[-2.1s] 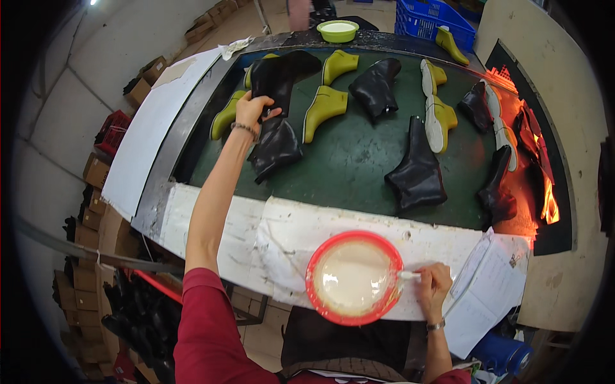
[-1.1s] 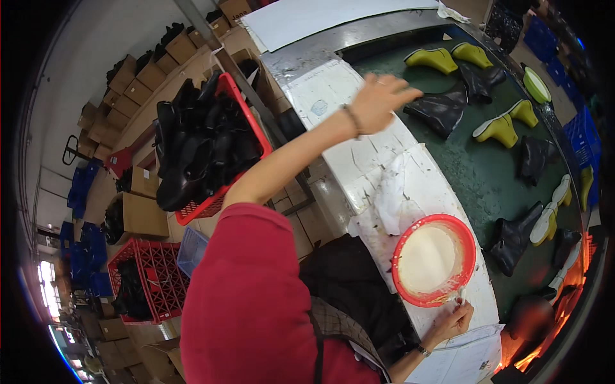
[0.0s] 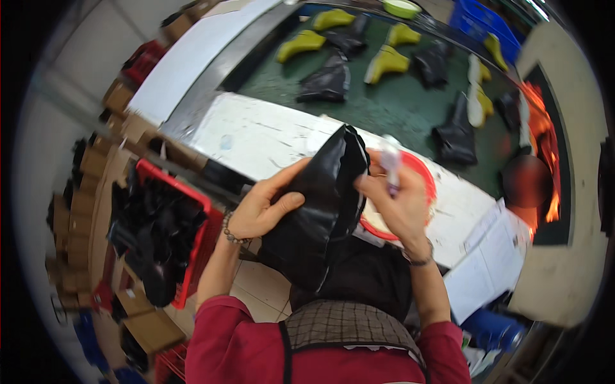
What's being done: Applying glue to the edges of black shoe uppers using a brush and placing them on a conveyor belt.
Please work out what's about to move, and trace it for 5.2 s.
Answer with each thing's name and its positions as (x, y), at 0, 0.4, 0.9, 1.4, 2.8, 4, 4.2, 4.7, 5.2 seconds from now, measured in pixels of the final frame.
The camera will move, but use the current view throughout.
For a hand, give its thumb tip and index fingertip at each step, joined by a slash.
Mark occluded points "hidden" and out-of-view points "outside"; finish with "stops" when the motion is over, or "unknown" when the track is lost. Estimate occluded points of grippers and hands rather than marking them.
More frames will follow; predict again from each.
white and purple toothbrush: (392, 168) (414, 177) (415, 197) (420, 208) (346, 173) (404, 201) (430, 186) (443, 165) (428, 180)
black leather shoe upper: (317, 206) (335, 207) (336, 221) (341, 235) (337, 139) (351, 140) (359, 145) (377, 165) (382, 153)
left hand: (297, 194)/(302, 157) (337, 195)/(341, 174) (348, 194)/(345, 188) (376, 216)/(379, 209) (327, 110)/(330, 91) (308, 193)/(323, 141) (310, 199)/(333, 146) (337, 216)/(349, 163) (341, 203)/(351, 149)
right hand: (368, 176)/(372, 169) (357, 185)/(360, 213) (424, 200)/(429, 194) (428, 211)/(432, 201) (339, 198)/(354, 163) (418, 208)/(420, 205) (436, 199)/(439, 195) (453, 181)/(456, 173) (435, 191)/(441, 180)

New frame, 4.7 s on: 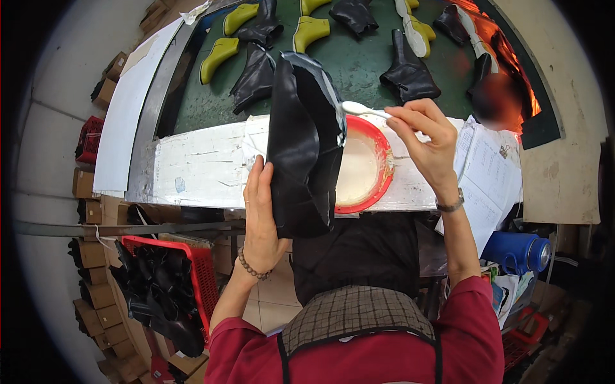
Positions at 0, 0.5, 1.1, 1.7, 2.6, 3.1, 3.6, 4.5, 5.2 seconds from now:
white and purple toothbrush: (375, 113) (366, 137) (358, 139) (340, 182) (369, 161) (340, 176) (383, 199) (386, 146) (379, 181)
black leather shoe upper: (306, 149) (303, 135) (293, 126) (268, 118) (258, 184) (281, 216) (279, 217) (288, 210) (302, 215)
left hand: (295, 215)/(271, 164) (291, 202)/(266, 150) (287, 192)/(254, 145) (285, 175)/(224, 139) (231, 215)/(228, 196) (239, 223)/(233, 188) (242, 219)/(241, 190) (254, 218)/(258, 198) (263, 225)/(277, 196)
right hand: (395, 124)/(393, 115) (379, 145)/(379, 130) (375, 149)/(375, 138) (364, 181)/(359, 167) (387, 158)/(389, 158) (365, 173)/(358, 160) (401, 196)/(397, 184) (401, 150)/(402, 147) (393, 178)/(391, 163)

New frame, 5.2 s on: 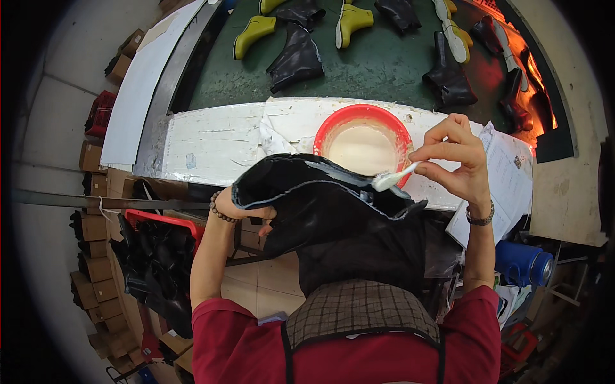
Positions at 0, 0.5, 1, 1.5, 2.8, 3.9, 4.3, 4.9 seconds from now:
white and purple toothbrush: (402, 173) (349, 169) (383, 174) (405, 177) (445, 138) (443, 116) (443, 116) (449, 118)
black leather shoe upper: (317, 202) (360, 239) (324, 218) (294, 198) (228, 36) (240, 28) stops
left hand: (276, 209)/(293, 180) (315, 237)/(339, 222) (277, 212)/(294, 201) (257, 205)/(254, 170) (226, 54)/(215, 56) (169, 284)/(157, 284) (121, 268)/(117, 272) (90, 280)/(86, 277)
right hand: (416, 171)/(416, 156) (372, 164)/(368, 150) (394, 176)/(394, 154) (414, 176)/(415, 163) (442, 147)/(439, 146) (442, 129)/(440, 125) stops

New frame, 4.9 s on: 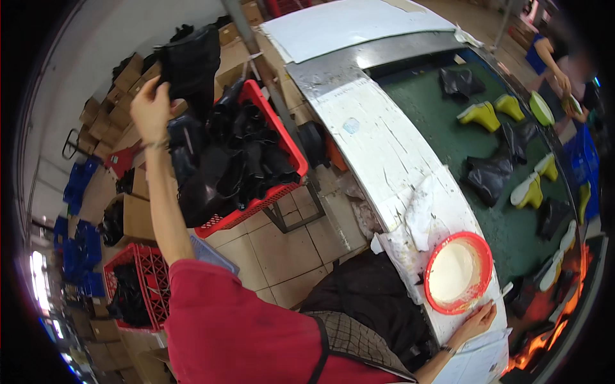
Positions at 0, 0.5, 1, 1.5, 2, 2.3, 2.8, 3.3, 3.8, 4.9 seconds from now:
white and purple toothbrush: (500, 296) (501, 299) (457, 264) (475, 305) (483, 287) (477, 285) (467, 271) (472, 298) (470, 285) (510, 281)
black leather shoe upper: (192, 67) (379, 168) (386, 164) (413, 210) (424, 280) (438, 260) (419, 171) (406, 162) (462, 203) (485, 250)
left hand: (159, 87)/(157, 80) (344, 152)/(363, 150) (400, 177)/(401, 132) (419, 202)/(422, 186) (432, 275)/(436, 265) (447, 250)/(450, 239) (431, 168)/(428, 140) (372, 187)/(403, 148) (411, 218)/(447, 191) (439, 261)/(470, 223)
right hand: (491, 301)/(491, 297) (495, 310)/(495, 303) (460, 277)/(458, 281) (471, 315)/(475, 311) (486, 297)/(494, 291) (477, 295)/(486, 291) (470, 281)/(473, 280) (473, 306)/(477, 303) (469, 295)/(477, 289) (503, 293)/(513, 289)

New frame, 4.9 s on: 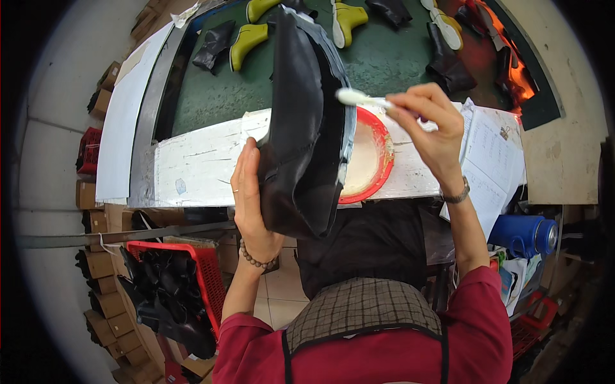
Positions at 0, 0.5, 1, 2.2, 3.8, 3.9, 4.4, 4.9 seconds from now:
white and purple toothbrush: (377, 102) (350, 185) (359, 149) (321, 144) (411, 111) (410, 109) (419, 106) (410, 103)
black leather shoe upper: (306, 130) (275, 111) (260, 147) (310, 201) (206, 108) (203, 104) (215, 84) (215, 84)
left hand: (289, 189)/(250, 148) (277, 155)/(232, 128) (235, 184)/(220, 158) (254, 222)/(262, 202) (194, 133)/(189, 124) (194, 126)/(188, 118) (246, 118)/(225, 101) (169, 328)/(159, 324)
right hand: (390, 115)/(390, 101) (369, 187)/(367, 173) (373, 145)/(379, 144) (346, 142)/(339, 130) (415, 122)/(411, 117) (414, 122)/(411, 118) (420, 118)/(417, 115) (414, 120)/(411, 115)

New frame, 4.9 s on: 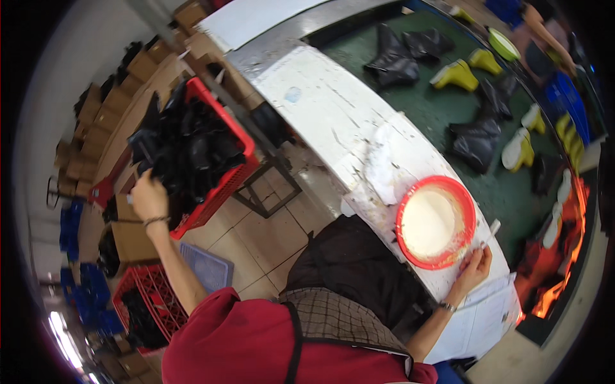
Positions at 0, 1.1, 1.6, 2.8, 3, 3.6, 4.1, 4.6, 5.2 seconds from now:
white and purple toothbrush: (489, 236) (424, 226) (472, 249) (439, 232) (459, 243) (460, 233) (482, 214) (431, 235) (444, 218)
black leather shoe upper: (163, 187) (358, 122) (370, 194) (362, 123) (358, 126) (404, 133) (436, 184) (444, 151) (410, 135)
left hand: (155, 177)/(150, 164) (370, 126)/(365, 80) (381, 180)/(381, 168) (362, 137)/(355, 85) (333, 165)/(349, 106) (354, 166)/(378, 127) (386, 214)/(406, 165) (409, 188)/(411, 126) (360, 155)/(370, 129)
right hand: (480, 249)/(481, 244) (436, 229)/(440, 235) (470, 259)/(475, 254) (449, 239)/(450, 242) (464, 252)/(467, 250) (459, 247)/(467, 240) (479, 231)/(487, 226) (439, 248)/(451, 240) (452, 232)/(453, 230)

